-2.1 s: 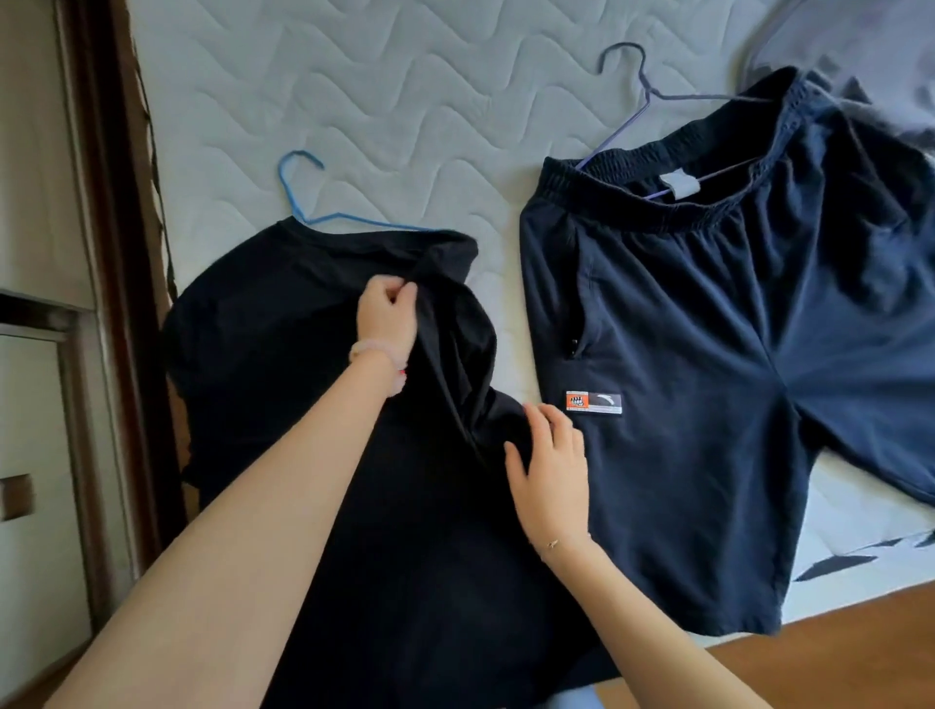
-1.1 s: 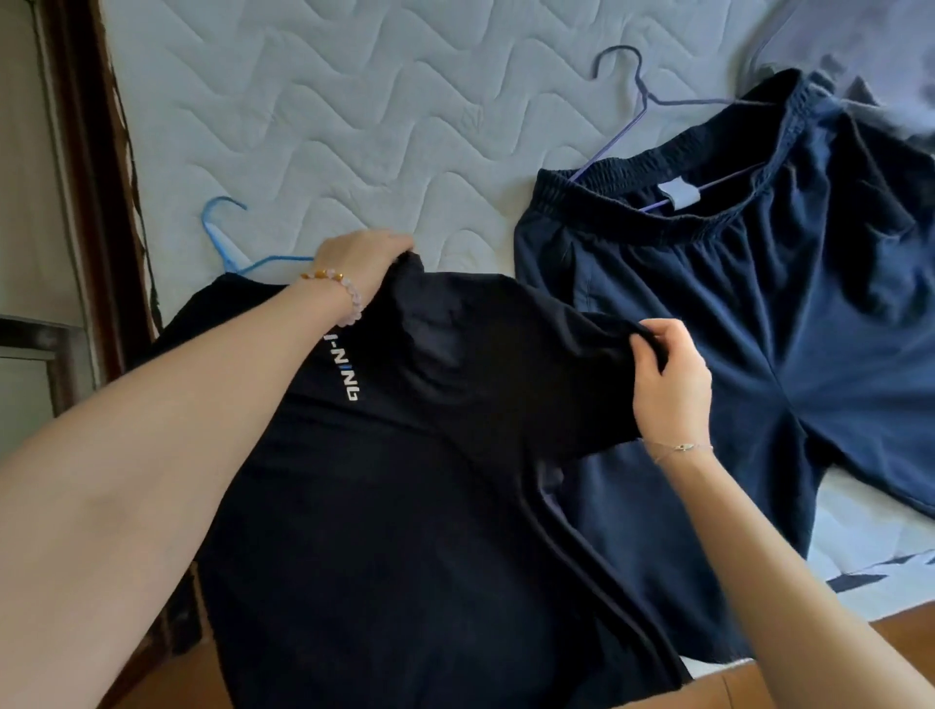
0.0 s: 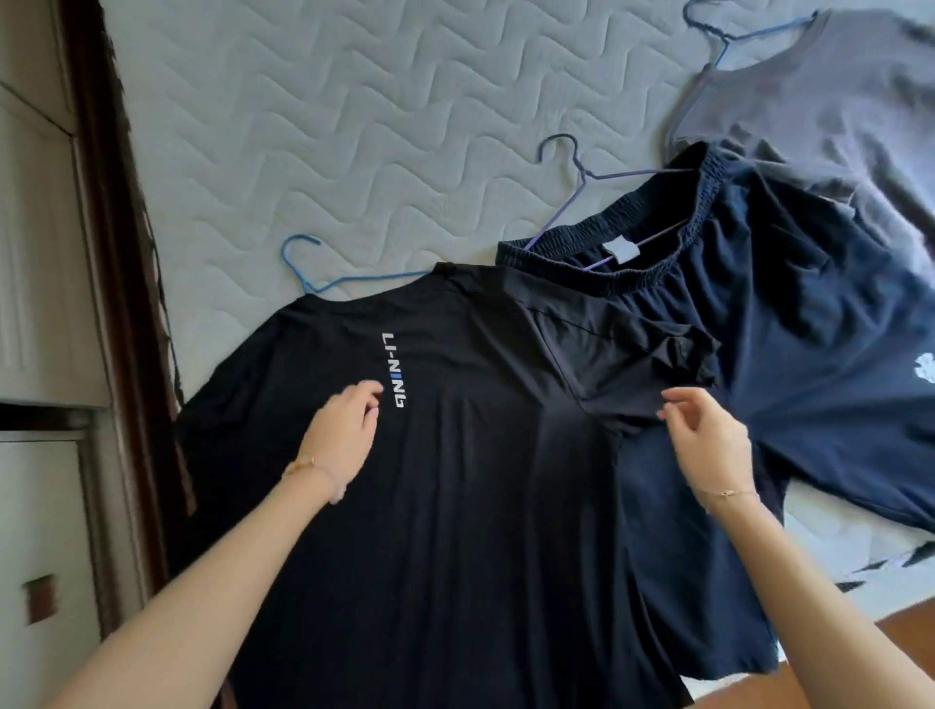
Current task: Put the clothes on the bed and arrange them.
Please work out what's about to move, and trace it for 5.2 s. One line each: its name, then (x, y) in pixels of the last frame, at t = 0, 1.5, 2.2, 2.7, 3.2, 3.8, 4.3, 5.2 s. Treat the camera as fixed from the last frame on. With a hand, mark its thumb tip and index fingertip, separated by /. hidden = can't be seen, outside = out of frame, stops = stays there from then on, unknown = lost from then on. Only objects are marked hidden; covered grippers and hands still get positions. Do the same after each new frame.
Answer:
grey T-shirt on blue hanger: (840, 117) (840, 117) (840, 117) (840, 117) (840, 117) (840, 117) (840, 117) (837, 273)
left hand: (370, 411)/(380, 394) outside outside outside outside outside outside outside
right hand: (667, 415)/(656, 405) outside unknown

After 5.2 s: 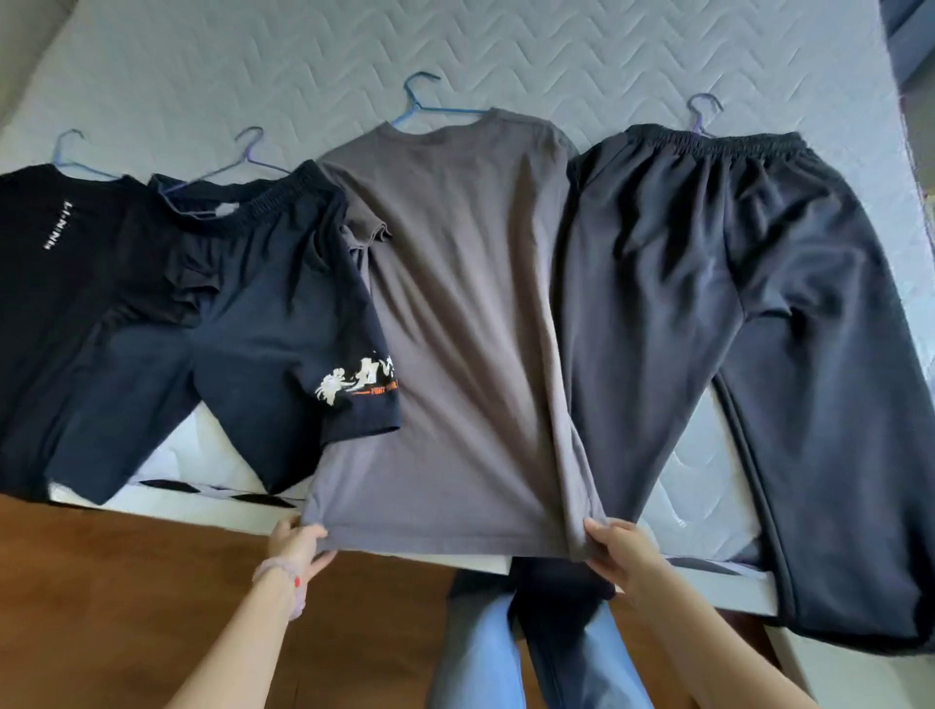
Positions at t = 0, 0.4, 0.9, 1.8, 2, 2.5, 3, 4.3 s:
grey T-shirt on blue hanger: (460, 322) (462, 322) (476, 323) (478, 341) (457, 378) (471, 361) (464, 338) (461, 281)
left hand: (327, 533)/(318, 513) (359, 466)/(333, 481) (386, 438)/(376, 443) (266, 503)/(244, 497) (235, 560)/(225, 564) (300, 448)/(294, 434) (370, 257)/(342, 243) (322, 76)/(318, 80)
right hand: (586, 535)/(586, 534) (536, 461)/(566, 452) (657, 415)/(646, 433) (690, 483)/(703, 500) (630, 548)/(647, 565) (600, 456)/(615, 438) (553, 243)/(574, 232) (634, 62)/(636, 60)

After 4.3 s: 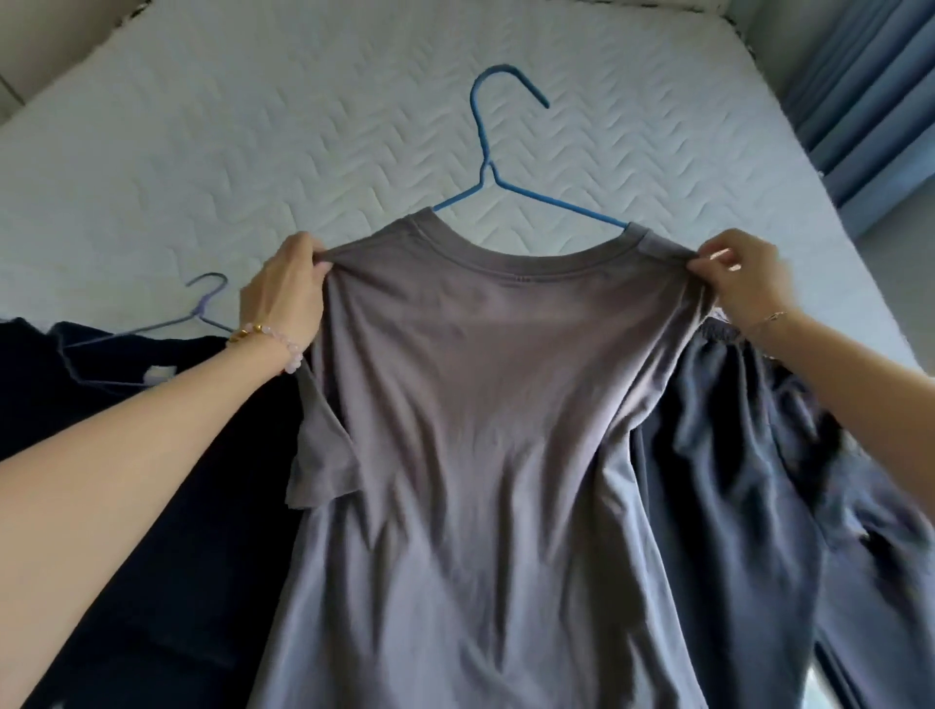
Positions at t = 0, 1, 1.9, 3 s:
grey T-shirt on blue hanger: (482, 504) (505, 546) (489, 541) (458, 587)
left hand: (320, 254)/(312, 254) (352, 360)/(356, 344) (165, 367)/(140, 368) outside
right hand: (694, 267)/(691, 264) (617, 396)/(623, 367) (661, 498)/(666, 457) outside

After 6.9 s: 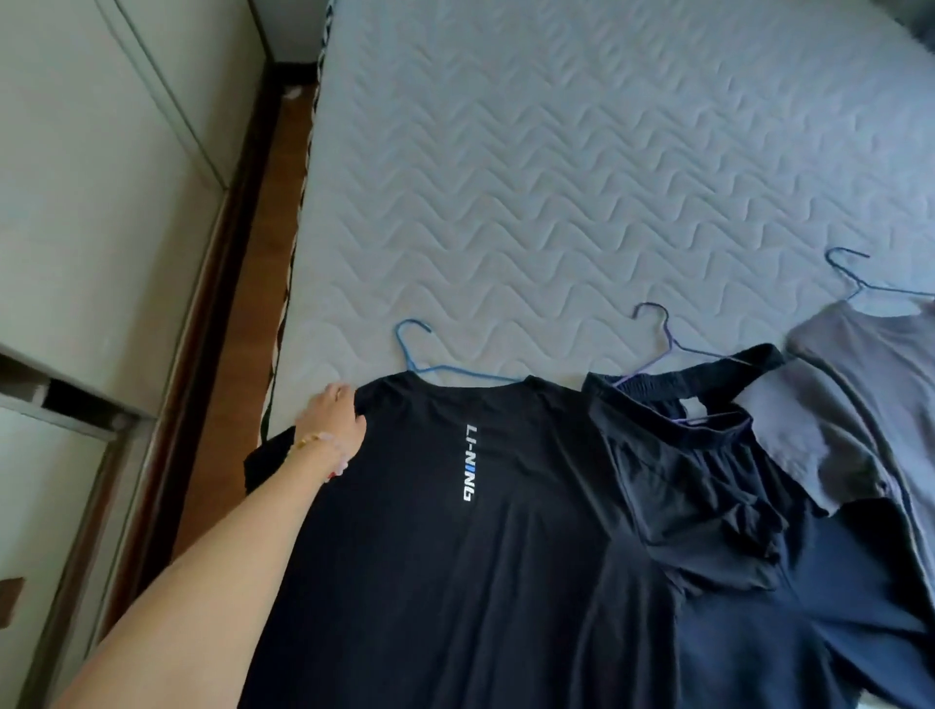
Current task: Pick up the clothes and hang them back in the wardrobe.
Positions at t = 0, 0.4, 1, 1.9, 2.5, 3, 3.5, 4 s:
black Li-Ning T-shirt on blue hanger: (446, 577) (463, 628) outside hidden hidden hidden outside outside

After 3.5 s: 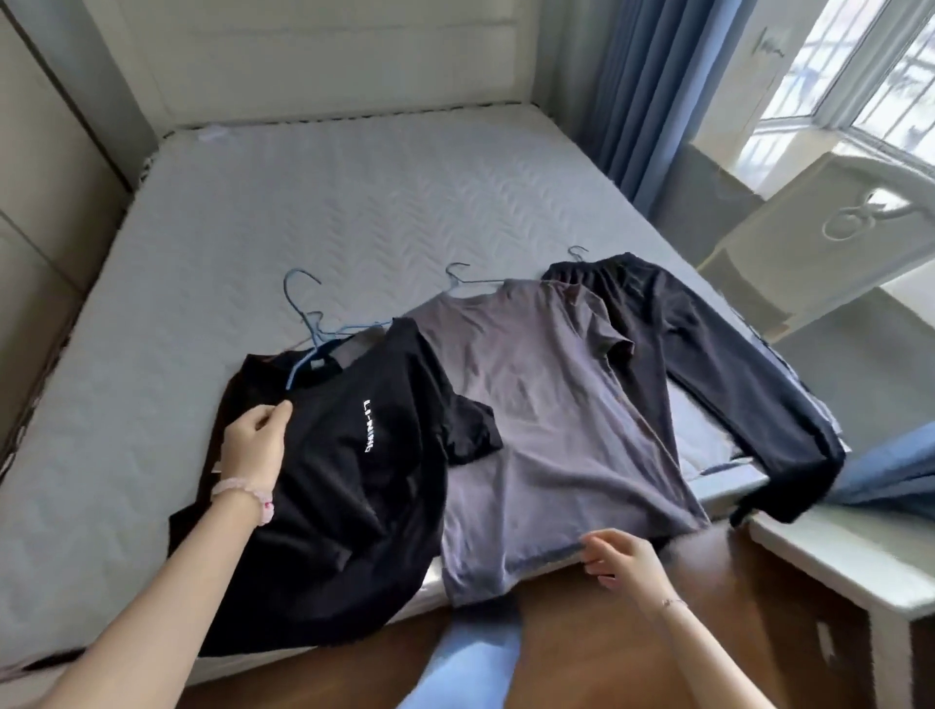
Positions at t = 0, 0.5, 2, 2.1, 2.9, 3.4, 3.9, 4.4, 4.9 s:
black Li-Ning T-shirt on blue hanger: (343, 497) (416, 369) (447, 375) (434, 353) hidden hidden hidden hidden hidden
grey T-shirt on blue hanger: (541, 424) (541, 424) (540, 320) (541, 293) (339, 680) outside hidden outside outside
left hand: (288, 403)/(291, 431) (411, 277)/(405, 298) (400, 328)/(403, 339) (370, 313)/(379, 323) unknown
right hand: (591, 551)/(581, 556) (566, 353)/(556, 347) (527, 279)/(531, 277) (527, 269)/(533, 263) (132, 523)/(158, 583) unknown

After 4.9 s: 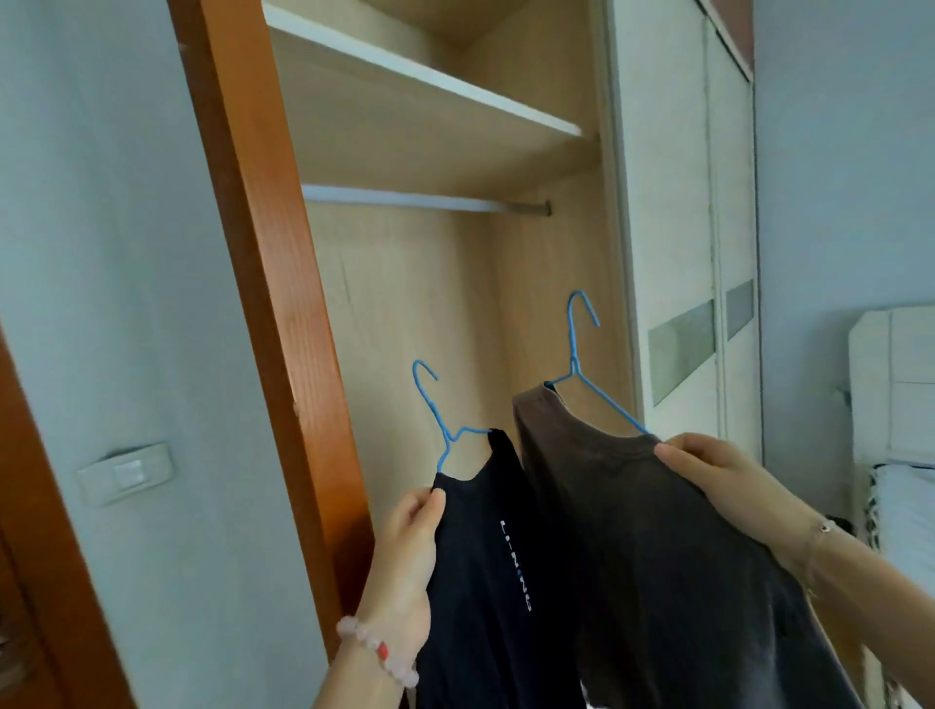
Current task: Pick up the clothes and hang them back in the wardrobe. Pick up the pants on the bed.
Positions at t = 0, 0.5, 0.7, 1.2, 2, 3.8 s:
black Li-Ning T-shirt on blue hanger: (497, 614) (412, 413) (391, 364) (337, 335) (311, 360) hidden
grey T-shirt on blue hanger: (665, 585) (474, 393) (439, 369) (399, 342) (406, 340) hidden
left hand: (445, 490)/(462, 501) (394, 390)/(403, 389) (369, 347)/(385, 338) (317, 233)/(324, 229) (302, 256)/(303, 262) unknown
right hand: (649, 444)/(644, 473) (489, 364)/(492, 366) (450, 350)/(452, 349) (388, 264)/(385, 276) (406, 270)/(399, 281) unknown

